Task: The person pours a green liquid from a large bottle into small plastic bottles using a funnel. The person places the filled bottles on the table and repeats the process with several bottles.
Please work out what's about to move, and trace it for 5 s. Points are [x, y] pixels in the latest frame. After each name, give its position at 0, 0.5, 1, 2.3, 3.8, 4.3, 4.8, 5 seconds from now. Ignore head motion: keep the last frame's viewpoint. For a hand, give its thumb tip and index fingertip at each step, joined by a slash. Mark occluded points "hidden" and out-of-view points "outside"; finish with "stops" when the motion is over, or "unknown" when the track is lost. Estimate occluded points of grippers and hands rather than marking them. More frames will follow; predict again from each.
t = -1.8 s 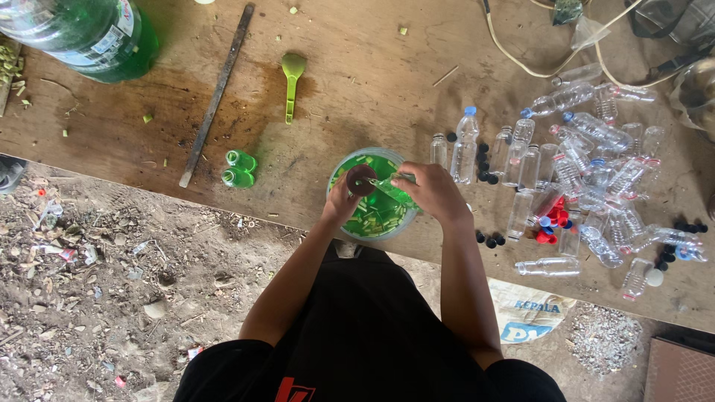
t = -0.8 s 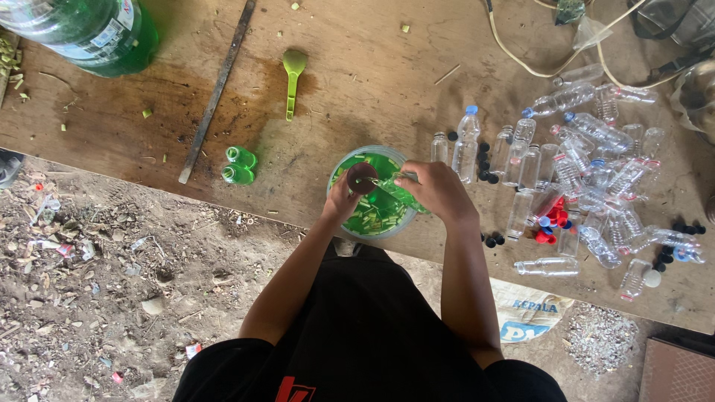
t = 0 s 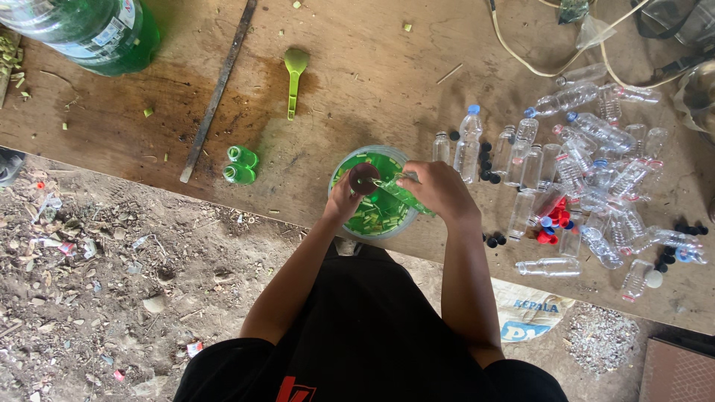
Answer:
clear ribbed plastic scoop cup: [404, 192] [406, 193] [407, 193] [409, 194] [404, 191] [396, 180] [386, 185] [379, 188]
right hand: [397, 183]/[403, 176] [398, 182]/[404, 172] [399, 182]/[406, 170] [401, 183]/[409, 171] [394, 178]/[400, 165] [389, 169]/[396, 163] [378, 182]/[389, 171] [371, 189]/[384, 173]

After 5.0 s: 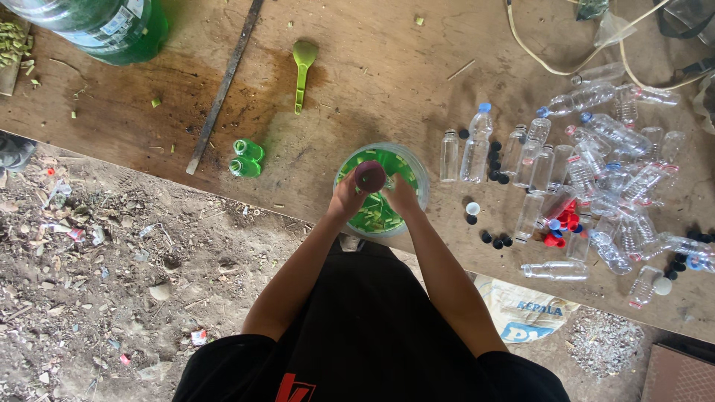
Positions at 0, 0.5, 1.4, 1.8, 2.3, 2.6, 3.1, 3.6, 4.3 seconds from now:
clear ribbed plastic scoop cup: [389, 188] [379, 201] [383, 192] [402, 177] [417, 169] [416, 171] [409, 173] [401, 174] [401, 178]
right hand: [381, 189]/[394, 173] [378, 207]/[382, 186] [376, 197]/[382, 177] [393, 179]/[404, 167] [406, 169]/[409, 169] [407, 172]/[409, 168] [406, 175]/[411, 165] [402, 177]/[406, 165] [402, 178]/[404, 167]

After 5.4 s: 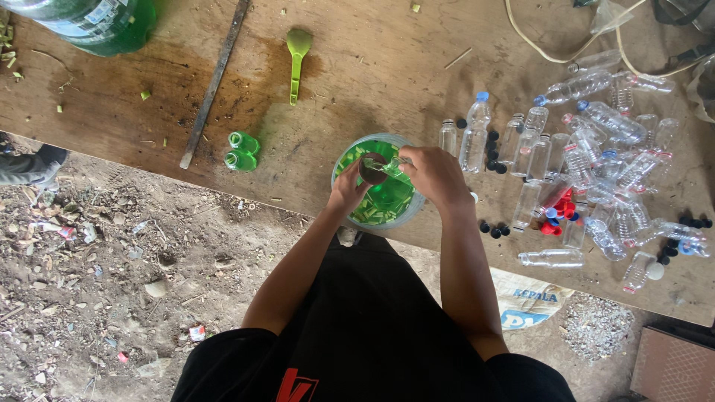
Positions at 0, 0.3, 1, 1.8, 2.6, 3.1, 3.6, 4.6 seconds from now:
maroon funnel: [373, 169] [374, 169] [373, 169] [373, 169] [369, 166] [373, 167] [374, 166] [388, 181]
clear ribbed plastic scoop cup: [398, 168] [399, 168] [398, 169] [398, 169] [391, 180] [384, 194] [392, 213] [392, 213]
right hand: [398, 167]/[401, 157] [400, 167]/[402, 158] [399, 167]/[401, 157] [398, 167]/[400, 157] [387, 174]/[399, 162] [391, 171]/[388, 166] [362, 188]/[375, 150] [396, 165]/[387, 183]

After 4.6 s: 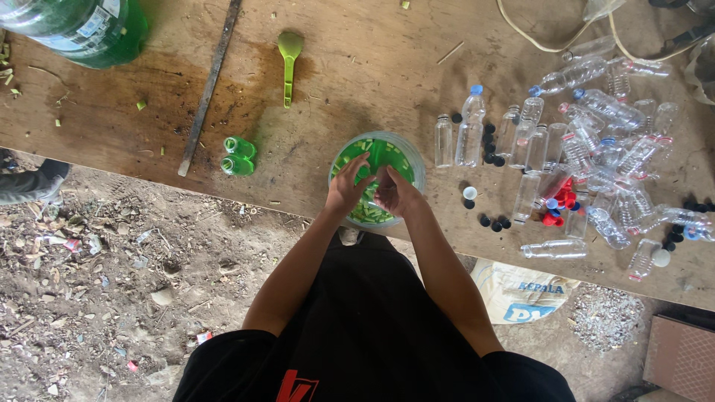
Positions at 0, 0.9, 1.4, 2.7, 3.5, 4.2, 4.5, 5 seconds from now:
maroon funnel: [383, 182] [404, 184] [415, 184] stops
small clear plastic bottle: [362, 173] [387, 161] [343, 171] [300, 188] [301, 179] [293, 190] stops
left hand: [373, 177]/[367, 160] [402, 166]/[393, 144] [357, 179]/[329, 161] [304, 194]/[289, 190] [305, 187]/[296, 182] [385, 153]/[382, 144] [482, 177]/[483, 167] [561, 222]/[563, 213]
right hand: [390, 165]/[382, 184] [385, 171]/[390, 141] [342, 183]/[340, 158] [301, 191]/[291, 179] [304, 183]/[295, 163] [395, 156]/[403, 136] [491, 185]/[506, 170] [580, 232]/[589, 224]

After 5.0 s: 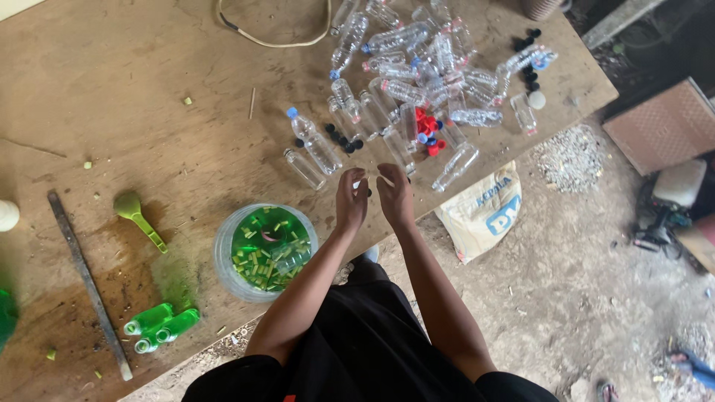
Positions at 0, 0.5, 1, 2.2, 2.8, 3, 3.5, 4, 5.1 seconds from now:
small clear plastic bottle: [305, 169] [305, 169] [306, 168] [198, 221] [190, 270] [199, 264] [256, 220] [277, 206] [295, 173]
round clear plastic tub: [266, 252] [266, 252] [266, 252] [266, 252] [243, 248] [253, 241] [315, 209] [334, 195] [351, 185]
left hand: [364, 181]/[362, 172] [331, 170]/[323, 163] [305, 165]/[308, 164] [212, 216]/[193, 206] [200, 264]/[180, 257] [210, 250]/[178, 247] [271, 210]/[249, 201] [297, 192]/[262, 185] [314, 173]/[294, 165]
right hand: [380, 178]/[381, 166] [340, 168]/[339, 156] [307, 167]/[307, 163] [261, 206]/[258, 197] [287, 227]/[275, 209] [295, 221]/[286, 208] [357, 188]/[348, 181] [377, 174]/[366, 168] [369, 165]/[369, 158]

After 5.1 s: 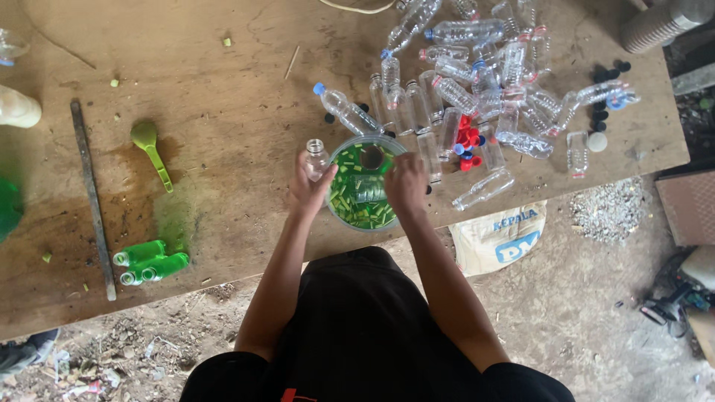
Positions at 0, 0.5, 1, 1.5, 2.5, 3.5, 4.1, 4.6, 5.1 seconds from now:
maroon funnel: [372, 156] [374, 160] [387, 159] [383, 140] [345, 167] [341, 164] [340, 172] stops
clear ribbed plastic scoop cup: [370, 190] [370, 190] [370, 190] [370, 190] [370, 190] [360, 190] [373, 158] [367, 159] [372, 153]
small clear plastic bottle: [316, 162] [357, 179] [359, 172] [355, 173] [342, 187] [340, 184] hidden hidden hidden
left hand: [334, 167]/[317, 154] [369, 185]/[355, 163] [370, 175]/[354, 157] [364, 181]/[351, 156] [353, 176]/[343, 164] [351, 176]/[334, 161] [350, 176]/[341, 161] stops
right hand: [393, 168]/[395, 161] [371, 189]/[369, 177] [378, 164]/[386, 159] [379, 161]/[380, 153] [366, 172]/[361, 155] [366, 206]/[356, 168] [364, 172]/[377, 142] [373, 172]/[371, 139] [365, 169]/[372, 139]

